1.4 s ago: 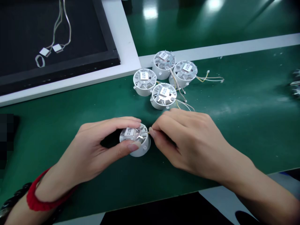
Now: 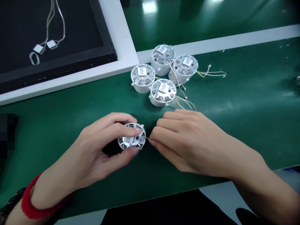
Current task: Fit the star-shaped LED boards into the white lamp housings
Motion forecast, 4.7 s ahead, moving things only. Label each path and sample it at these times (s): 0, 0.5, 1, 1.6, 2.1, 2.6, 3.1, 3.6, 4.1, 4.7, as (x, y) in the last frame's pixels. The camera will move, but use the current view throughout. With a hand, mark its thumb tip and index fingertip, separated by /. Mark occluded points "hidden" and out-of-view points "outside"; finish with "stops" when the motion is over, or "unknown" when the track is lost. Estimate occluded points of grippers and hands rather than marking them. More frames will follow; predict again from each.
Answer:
white lamp housing with star board: (132, 137) (126, 141) (126, 147) (125, 145) (123, 128) (133, 106) (143, 109) (141, 112) (140, 108) outside
bunch of white lamp housings with star boards: (164, 74) (164, 74) (164, 74) (164, 74) (164, 74) (164, 74) (157, 88) (156, 92) (157, 86) outside
left hand: (133, 143)/(139, 137) (136, 152)/(130, 125) (135, 163)/(131, 130) (135, 165)/(130, 137) (127, 139)/(128, 112) (136, 123)/(145, 59) (148, 121)/(155, 71) (142, 123)/(154, 79) (138, 119)/(152, 78) outside
right hand: (155, 138)/(160, 145) (151, 138)/(144, 133) (140, 157)/(135, 137) (140, 149)/(141, 139) (143, 137)/(145, 116) (161, 115)/(147, 49) (154, 117)/(148, 75) (156, 123)/(149, 85) (155, 115)/(148, 78) outside

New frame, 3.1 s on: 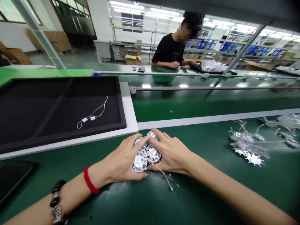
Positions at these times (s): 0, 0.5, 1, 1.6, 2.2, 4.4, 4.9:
white lamp housing with star board: (139, 163) (138, 166) (138, 162) (143, 80) (138, 82) hidden hidden
bunch of white lamp housings with star boards: (150, 148) (149, 151) (150, 147) (149, 77) (144, 81) hidden hidden
white lamp housing: hidden hidden hidden hidden hidden (138, 180) (134, 169)
left hand: (143, 175)/(148, 138) (138, 177)/(148, 141) (135, 172)/(147, 141) (143, 89)/(150, 73) (138, 83)/(139, 78) (138, 201)/(145, 169) (141, 176)/(140, 166)
right hand: (147, 171)/(144, 138) (149, 176)/(145, 145) (148, 169)/(144, 140) (147, 85)/(145, 72) (143, 84)/(145, 77) (147, 157)/(147, 151) (146, 165)/(144, 170)

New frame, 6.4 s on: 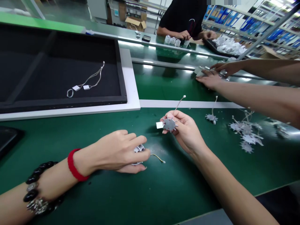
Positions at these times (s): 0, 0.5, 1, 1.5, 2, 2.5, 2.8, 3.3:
star-shaped LED board with wire: (170, 124) (155, 136) (152, 128) (150, 135) (146, 129) (153, 138) (152, 131) (149, 134)
left hand: (146, 163)/(143, 154) (175, 167)/(158, 121) (149, 131)/(158, 120) (157, 144)/(165, 125) (147, 137)/(158, 121) (151, 144)/(166, 126) (152, 134)/(158, 123) (154, 136)/(153, 133)
right hand: (164, 117)/(167, 120) (160, 135)/(159, 135) (161, 136)/(159, 138) (159, 144)/(156, 144) (161, 140)/(151, 141) (154, 138)/(150, 142) (154, 137)/(153, 139) (156, 134)/(154, 139)

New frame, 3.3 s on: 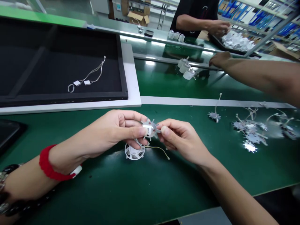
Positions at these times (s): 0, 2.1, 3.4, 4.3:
star-shaped LED board with wire: (150, 129) (135, 149) stops
left hand: (154, 131)/(153, 129) (134, 158)/(134, 153) (137, 160)/(139, 149) (137, 157)/(138, 143)
right hand: (156, 129)/(154, 135) (139, 149)/(152, 158) (147, 149)/(146, 154) (146, 157)/(145, 144)

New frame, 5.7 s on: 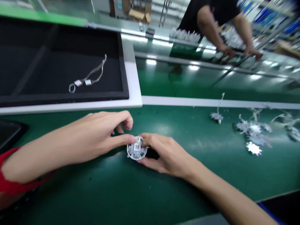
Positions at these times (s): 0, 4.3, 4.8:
right hand: (138, 161)/(140, 155) (258, 122)/(261, 118) (272, 118)/(279, 116)

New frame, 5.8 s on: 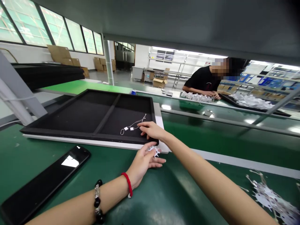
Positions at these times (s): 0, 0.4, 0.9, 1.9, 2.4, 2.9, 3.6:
star-shaped metal plate: (154, 151) (160, 153) (161, 153) (164, 153) (164, 151) (167, 152) (171, 157)
small white square module with wire: (132, 129) (132, 129) (145, 139) (196, 178) (202, 186) (199, 185) (205, 182)
left hand: (158, 148)/(157, 144) (165, 156)/(161, 145) (169, 157)/(160, 145) (165, 151)/(164, 142) (167, 164)/(164, 140) (169, 170)/(171, 145) (172, 174)/(174, 148)
right hand: (137, 125)/(137, 125) (139, 126)/(139, 124) (126, 129)/(127, 124) (201, 158)/(191, 156) (188, 164)/(182, 165) (187, 164)/(179, 166) (186, 168)/(183, 169)

